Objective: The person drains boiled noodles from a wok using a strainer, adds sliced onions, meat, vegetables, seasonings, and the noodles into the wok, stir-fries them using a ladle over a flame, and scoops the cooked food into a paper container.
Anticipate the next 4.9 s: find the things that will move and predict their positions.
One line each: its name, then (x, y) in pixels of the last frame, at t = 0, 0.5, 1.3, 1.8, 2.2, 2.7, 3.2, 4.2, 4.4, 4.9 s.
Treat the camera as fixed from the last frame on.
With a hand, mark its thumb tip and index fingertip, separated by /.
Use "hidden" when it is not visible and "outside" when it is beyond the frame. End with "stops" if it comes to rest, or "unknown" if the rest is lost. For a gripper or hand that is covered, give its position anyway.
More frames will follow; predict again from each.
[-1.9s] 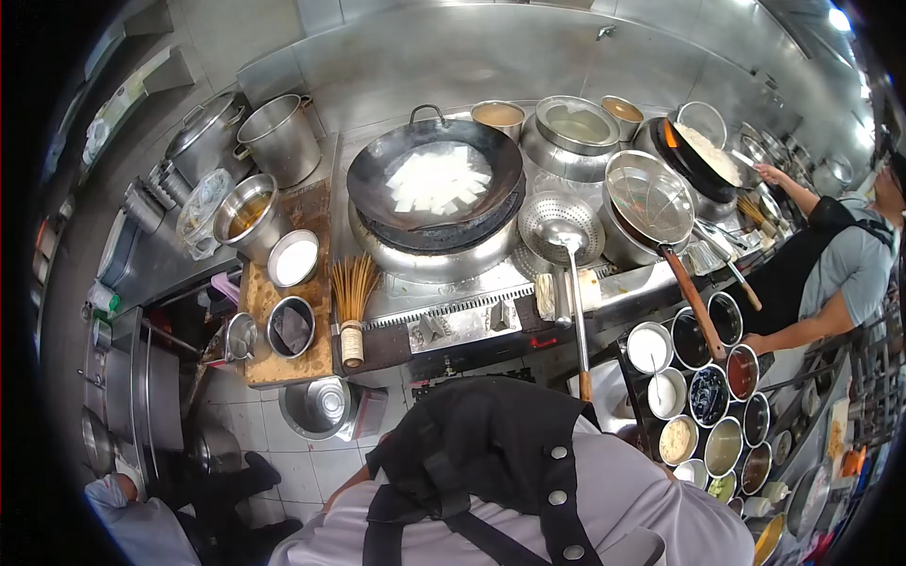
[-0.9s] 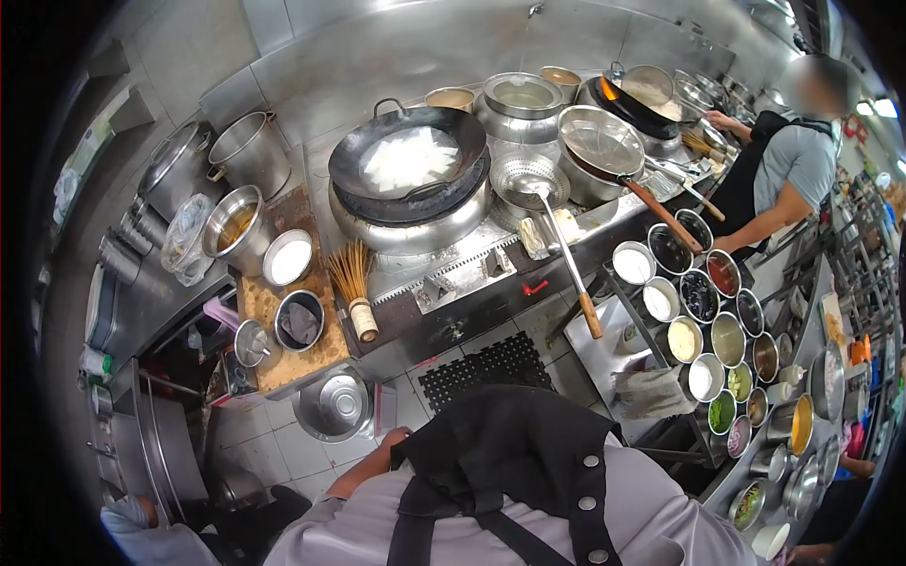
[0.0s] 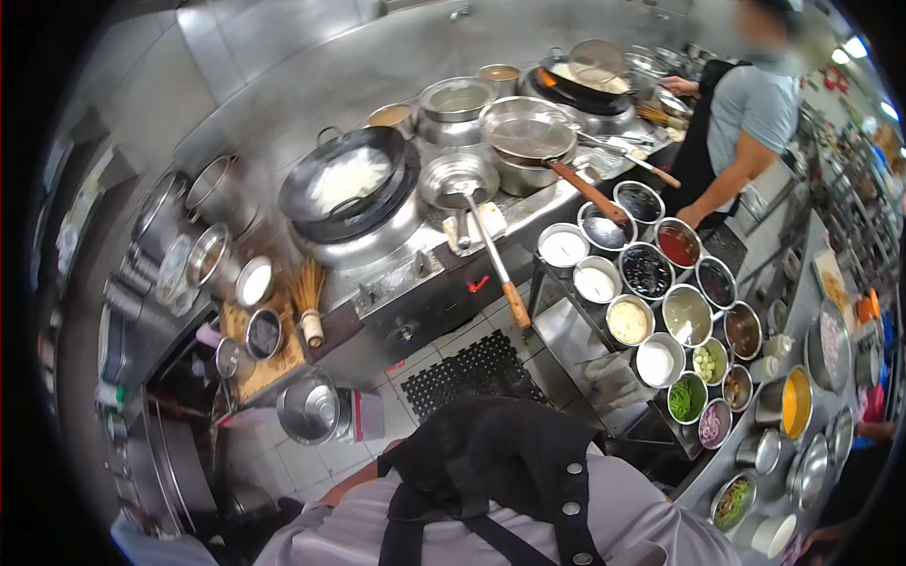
long steel ladle with wooden handle: (486, 236) (486, 236) (486, 236) (486, 236) (486, 236) (486, 236) (487, 234) (728, 346) (728, 347) (739, 343)
steel bowl of green vegetables and meat: (732, 502) (732, 502) (732, 502) (732, 502) (730, 504) (585, 365) (400, 288) (603, 340) (617, 348) (629, 341)
left hand: (422, 443)/(418, 438) (369, 306)/(364, 296) (393, 262)/(386, 234) (439, 375)/(442, 369) (508, 396)/(509, 390) (540, 364)/(541, 362) (378, 305)/(371, 307) (560, 346)/(553, 348) (571, 354)/(565, 356) (580, 343)/(572, 345)
right hand: (584, 461)/(588, 457) (590, 422)/(594, 410) (539, 496)/(544, 491) (680, 528)/(682, 524) (718, 524)/(715, 528) (611, 396)/(617, 404) (501, 299)/(510, 276) (708, 404)/(712, 394) (713, 405)/(713, 400) (740, 402)/(732, 390)

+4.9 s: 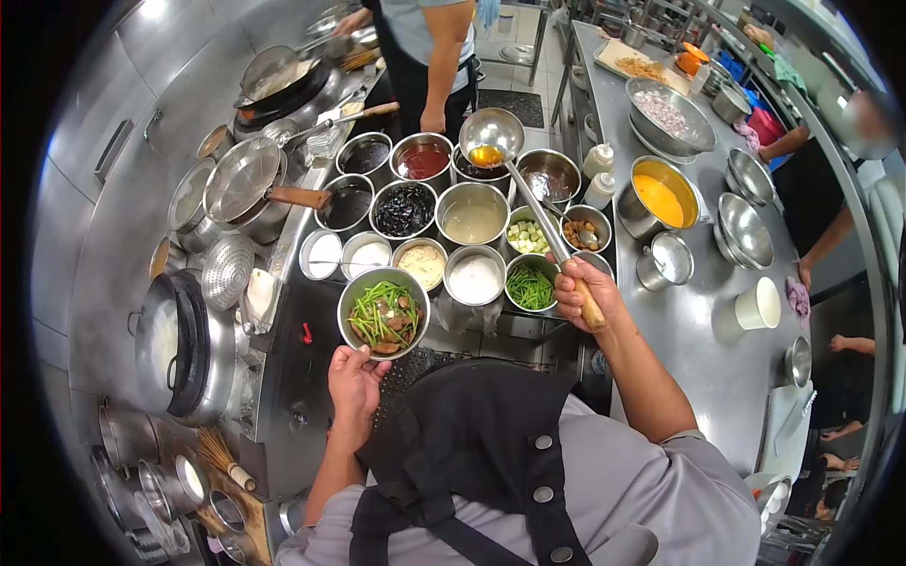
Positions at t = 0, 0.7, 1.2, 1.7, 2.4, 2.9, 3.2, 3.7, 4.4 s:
long steel ladle with wooden handle: (532, 201) (511, 204) (455, 242) (505, 209) (490, 239) (635, 417) (712, 429) (522, 357) (186, 347)
steel bowl of green vegetables and meat: (384, 314) (364, 299) (398, 223) (386, 232) (394, 244) (602, 365) (697, 398) (697, 398) hidden
left hand: (362, 341)/(357, 350) (349, 321)/(343, 329) (388, 234)/(381, 236) (375, 251)/(366, 257) (393, 251)/(385, 255) (561, 326)/(553, 324) (619, 344)/(617, 355) (365, 430)/(357, 432) (349, 505)/(343, 498)
right hand: (572, 260)/(553, 255) (555, 266)/(538, 260) (538, 370)/(526, 340) (533, 288)/(528, 274) (549, 363)/(540, 336) (575, 533)/(595, 502) (640, 544)/(648, 506) (615, 471)/(576, 433) (262, 397)/(242, 360)

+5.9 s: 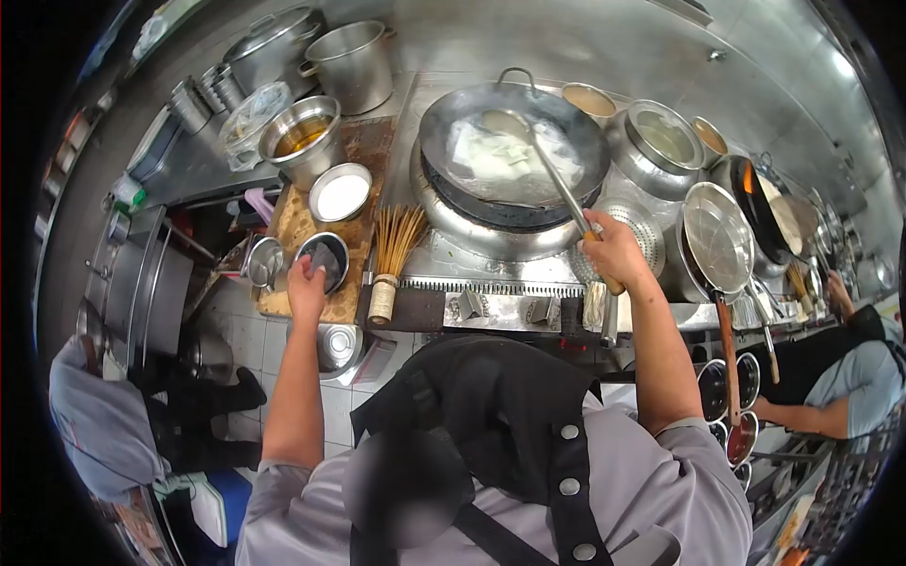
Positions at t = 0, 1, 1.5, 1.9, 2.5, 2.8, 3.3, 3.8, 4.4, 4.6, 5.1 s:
long steel ladle with wooden handle: (556, 181) (577, 192) (652, 237) (624, 302) (646, 266) (601, 250) (580, 215) (562, 168) (586, 153) stops
dark grey cloth: (324, 262) (308, 265) (385, 313) (427, 319) (424, 329) (419, 328) (415, 337) (413, 338) (418, 330) stops
left hand: (322, 265)/(311, 254) (302, 243)/(303, 239) (353, 288)/(401, 269) (419, 287)/(447, 289) (433, 299)/(451, 306) (427, 301)/(445, 308) (413, 309)/(431, 314) stops
right hand: (588, 241)/(588, 213) (614, 267)/(613, 238) (631, 340)/(650, 312) (598, 400)/(617, 372) (626, 388)/(640, 359) (665, 365)/(666, 323) (630, 306)/(632, 273) (591, 234)/(595, 205) (608, 230)/(614, 202) (610, 236)/(616, 209) (612, 244)/(619, 216)

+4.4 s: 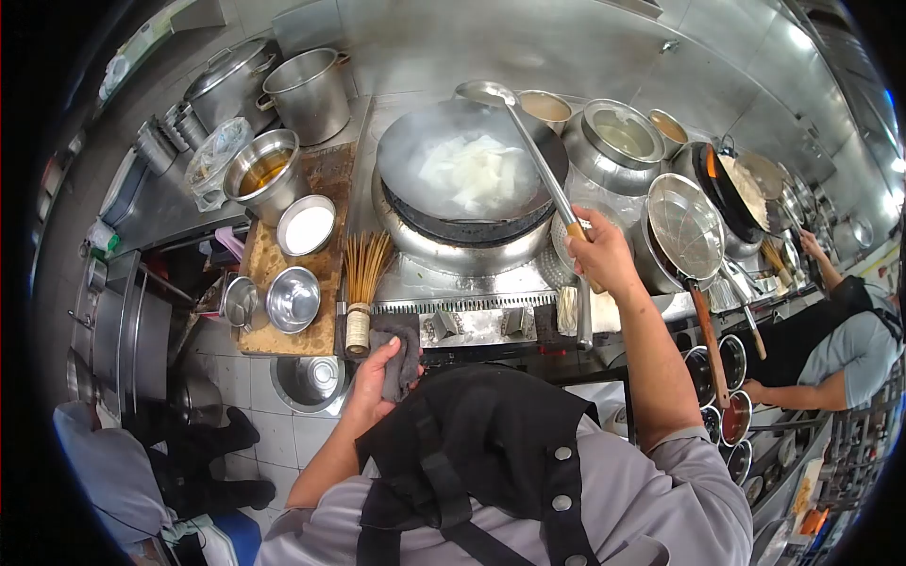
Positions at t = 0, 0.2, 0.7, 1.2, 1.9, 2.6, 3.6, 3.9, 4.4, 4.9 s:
long steel ladle with wooden handle: (539, 163) (542, 162) (540, 167) (598, 136) (530, 210) (656, 127) (669, 150) (634, 173) (541, 171) (563, 237)
dark grey cloth: (396, 354) (395, 355) (396, 356) (398, 350) (404, 339) (411, 329) (437, 311) (453, 232) stops
left hand: (393, 335)/(410, 339) (392, 336)/(408, 339) (392, 335)/(407, 339) (397, 328)/(412, 332) (403, 314)/(417, 320) (409, 307)/(423, 311) (407, 282)/(441, 286) (426, 211)/(449, 210) (464, 203)/(471, 207) (462, 209)/(463, 209)
right hand: (568, 237)/(573, 207) (572, 243)/(575, 214) (574, 251)/(578, 221) (609, 246)/(618, 210) (589, 287)/(582, 257) (661, 199)/(665, 180) (705, 162)/(698, 161) (695, 207)/(691, 215) (563, 254)/(566, 227) (550, 343)/(569, 306)

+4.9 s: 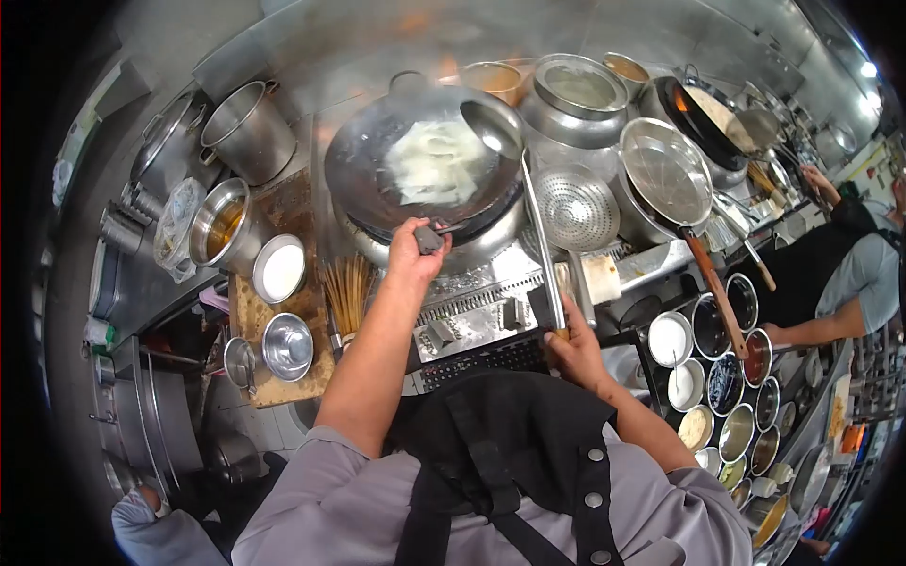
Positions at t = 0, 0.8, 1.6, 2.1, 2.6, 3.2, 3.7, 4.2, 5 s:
long steel ladle with wooden handle: (538, 219) (577, 230) (598, 265) (610, 258) (623, 251) (630, 225) (634, 230) (627, 101) (626, 155)
dark grey cloth: (428, 239) (499, 303) (522, 308) (534, 303) (543, 298) (531, 274) (434, 267) (406, 296) (402, 357)
black two-handled wok: (423, 160) (441, 195) (459, 189) (468, 185) (475, 176) (491, 153) (420, 162) (427, 159) (427, 159)
left hand: (424, 215)/(425, 215) (493, 273)/(491, 272) (519, 278)/(516, 277) (534, 274)/(527, 269) (542, 267)/(538, 264) (547, 262)/(521, 243) (436, 238)/(428, 236) (391, 274)/(396, 271) (396, 338)/(399, 332)
right hand: (549, 334)/(560, 290) (651, 330)/(639, 282) (659, 342)/(640, 298) (663, 342)/(648, 294) (670, 341)/(656, 291) (664, 344)/(658, 286) (711, 282)/(685, 248) (626, 123)/(627, 124) (690, 177)/(688, 186)

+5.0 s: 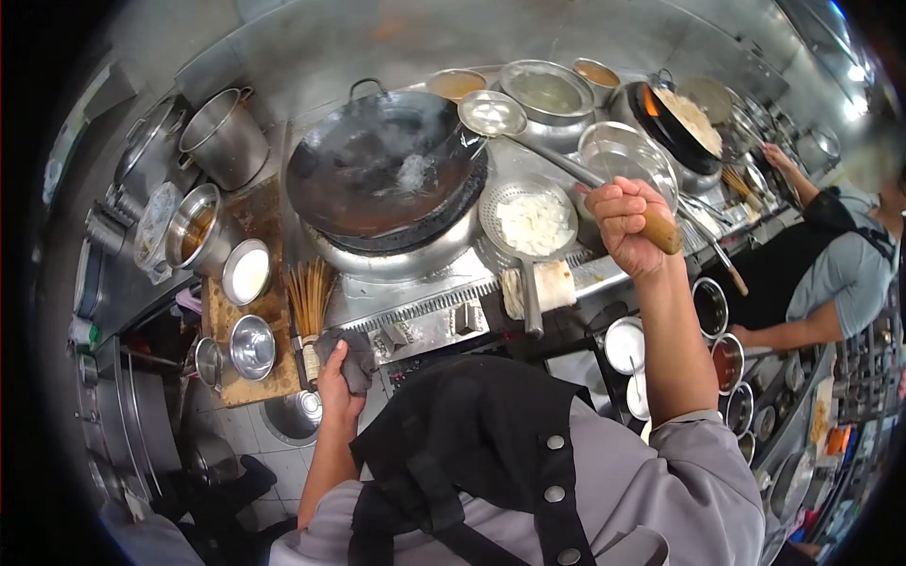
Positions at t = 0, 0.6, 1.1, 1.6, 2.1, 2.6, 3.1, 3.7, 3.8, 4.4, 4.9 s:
long steel ladle with wooden handle: (552, 157) (604, 180) (590, 110) (629, 123) (637, 126) (653, 129) (587, 214) (538, 258) (516, 271) (474, 217) (530, 231)
dark grey cloth: (348, 358) (424, 348) (538, 268) (541, 191) (538, 197) (546, 236) (521, 301) (385, 239) (367, 248) (319, 286) (349, 304)
black two-handled wok: (385, 166) (385, 166) (385, 166) (385, 166) (385, 166) (385, 166) (385, 166) (380, 165) (375, 172) (391, 150) (425, 176)
perforated steel strainer: (528, 219) (528, 219) (525, 200) (528, 150) (528, 150) (530, 180) (531, 219) stops
left hand: (342, 340)/(347, 334) (423, 329)/(436, 323) (551, 265)/(546, 250) (548, 180)/(549, 183) (546, 185)/(546, 187) (555, 231)/(548, 219) (515, 278)/(528, 277) (373, 216)/(373, 215) (366, 228)/(359, 225) (330, 283)/(295, 251) (357, 301)/(322, 266)
right hand: (625, 176)/(620, 186) (632, 255)/(633, 220) (594, 126)/(595, 128) (657, 133)/(657, 138) (676, 154)/(666, 144) (685, 198)/(677, 167) (610, 323)/(618, 277) (532, 401)/(552, 353) (523, 409)/(542, 363) (490, 347)/(507, 300) (536, 363)/(557, 316)

